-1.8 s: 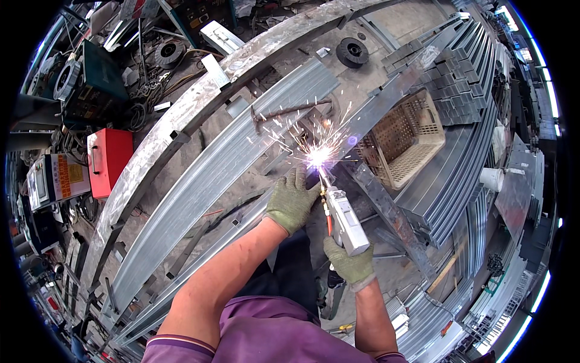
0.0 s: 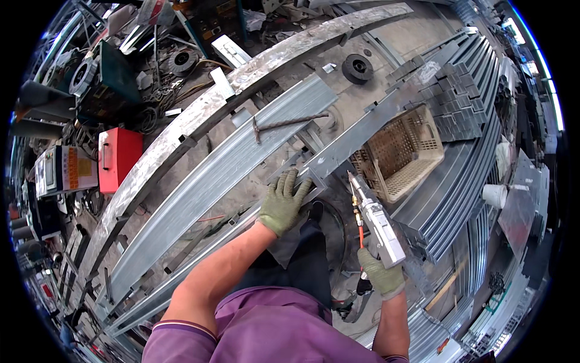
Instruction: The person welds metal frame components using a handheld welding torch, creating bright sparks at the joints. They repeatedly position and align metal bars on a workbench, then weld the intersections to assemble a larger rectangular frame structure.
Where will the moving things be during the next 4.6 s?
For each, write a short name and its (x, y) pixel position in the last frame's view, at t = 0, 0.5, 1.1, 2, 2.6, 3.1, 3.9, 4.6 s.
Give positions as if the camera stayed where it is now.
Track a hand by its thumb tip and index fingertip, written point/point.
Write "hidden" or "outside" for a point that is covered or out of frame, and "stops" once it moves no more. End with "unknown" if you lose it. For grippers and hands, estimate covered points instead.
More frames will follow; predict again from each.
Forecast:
silver handheld welding torch: (381, 229) (421, 197) (396, 186) (378, 179) (376, 178) (381, 183) (376, 188) (375, 187)
left hand: (308, 206)/(309, 178) (285, 218)/(272, 213) (284, 218)/(269, 215) (291, 215)/(279, 209) (295, 215)/(284, 211) stops
right hand: (361, 253)/(365, 242) (422, 223)/(419, 207) (408, 206)/(400, 193) (392, 201)/(381, 190) (391, 200)/(385, 191) (394, 203)/(388, 197) (391, 203)/(384, 195) (392, 200)/(383, 192)

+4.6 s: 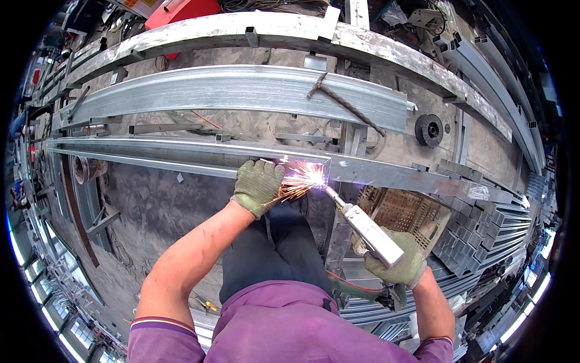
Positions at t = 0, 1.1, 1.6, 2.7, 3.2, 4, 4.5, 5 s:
silver handheld welding torch: (369, 231) (370, 235) (371, 237) (365, 249) (357, 235) (268, 212) (177, 174) (113, 132)
left hand: (279, 189)/(275, 173) (281, 183)/(276, 172) (279, 183)/(274, 171) (277, 184)/(272, 167) (286, 180)/(282, 169) (180, 219)/(182, 214) (148, 235)/(153, 237) (184, 257)/(187, 254)
right hand: (370, 256)/(370, 242) (371, 259)/(373, 245) (372, 260)/(375, 249) (358, 272)/(362, 262) (342, 259)/(348, 253) (255, 239)/(261, 224) (185, 205)/(184, 189) (125, 158)/(122, 146)

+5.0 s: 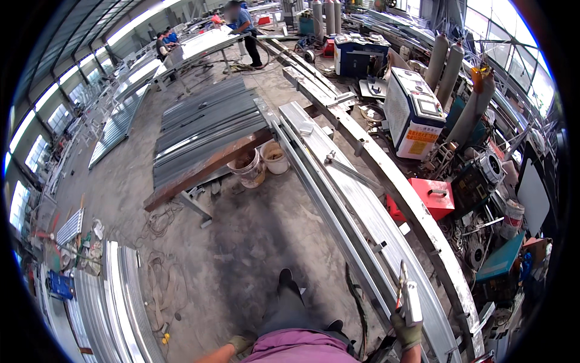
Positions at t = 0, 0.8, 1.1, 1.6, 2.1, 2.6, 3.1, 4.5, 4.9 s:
silver handheld welding torch: (411, 299) (393, 217) (395, 227) (390, 198) (389, 203) stops
hammer with shiny steel handle: (349, 170) (349, 170) (349, 170) (349, 170) (352, 180) (351, 176) (323, 139) (293, 123) (295, 141)
small galvanized metal end plate: (305, 129) (305, 129) (305, 129) (305, 129) (312, 128) (275, 122) (278, 128) (276, 129) (278, 132)
left hand: (256, 345)/(253, 341) (207, 252)/(205, 257) (220, 232)/(215, 235) (305, 145)/(306, 130) (311, 140)/(313, 133) (277, 129)/(281, 130) (280, 138)/(280, 135) stops
right hand: (394, 317)/(400, 309) (384, 224)/(391, 227) (381, 228)/(390, 236) (368, 196)/(380, 188) (344, 192)/(351, 187) (349, 185)/(353, 183) (322, 145)/(325, 148) (288, 127)/(292, 128) (284, 146)/(288, 144)

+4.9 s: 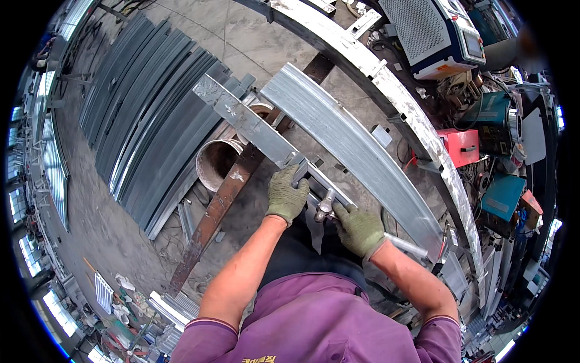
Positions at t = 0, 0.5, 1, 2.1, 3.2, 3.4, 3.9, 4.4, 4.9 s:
hammer with shiny steel handle: (362, 227) (363, 226) (376, 227) (364, 228) (391, 172) stops
small galvanized metal end plate: (299, 172) (301, 168) (303, 172) (300, 173) (302, 177) (299, 177) (277, 177) (276, 167) (284, 165)
left hand: (304, 182)/(296, 167) (305, 180)/(298, 163) (311, 187)/(298, 165) (321, 185)/(298, 168) (324, 187)/(299, 171) (321, 187)/(296, 171) (298, 183)/(282, 171) (297, 176)/(279, 165) (306, 176)/(283, 166)
right hand: (337, 223)/(337, 207) (340, 221)/(339, 204) (354, 221)/(356, 204) (342, 227)/(343, 211) (376, 172)/(378, 163) (377, 173)/(380, 163) (449, 253)/(457, 252) (433, 250)/(437, 251) (429, 258)/(430, 255)

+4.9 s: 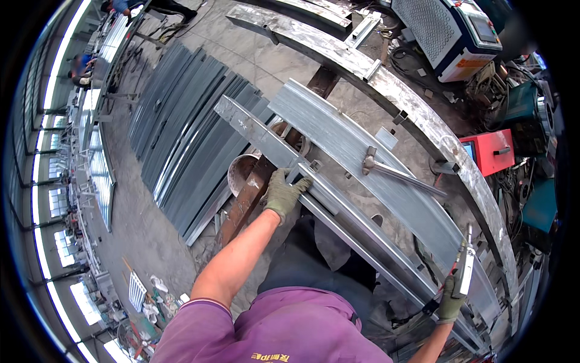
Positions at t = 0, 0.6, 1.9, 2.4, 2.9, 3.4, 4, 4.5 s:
silver handheld welding torch: (465, 269) (331, 239) (321, 226) (320, 227) stops
small galvanized metal end plate: (294, 173) (305, 175) stops
left hand: (310, 182)/(292, 173) (324, 185)/(305, 174) (325, 191)/(309, 176) (325, 190)/(310, 177) (325, 191)/(309, 176) (325, 188)/(309, 176) stops
right hand: (448, 276)/(451, 272) (305, 253)/(314, 247) (294, 238)/(304, 230) (293, 238)/(303, 232) (295, 240)/(304, 229) (293, 239)/(304, 226) (294, 239)/(304, 225) (294, 242)/(305, 231)

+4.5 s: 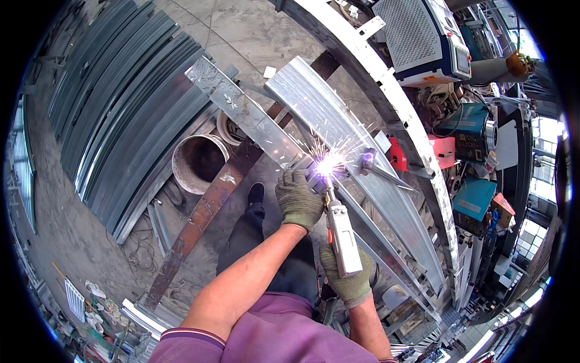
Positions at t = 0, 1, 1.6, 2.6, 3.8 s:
silver handheld welding torch: (342, 237) (342, 241) (341, 243) (338, 241) (384, 247)
left hand: (325, 185)/(306, 174) (326, 184)/(306, 172) (327, 197)/(305, 171) (324, 207)/(301, 173) (301, 186)/(295, 180)
right hand: (320, 253)/(330, 240) (321, 256)/(331, 239) (320, 258)/(328, 246) (319, 255)/(327, 244) (369, 266)/(372, 256)

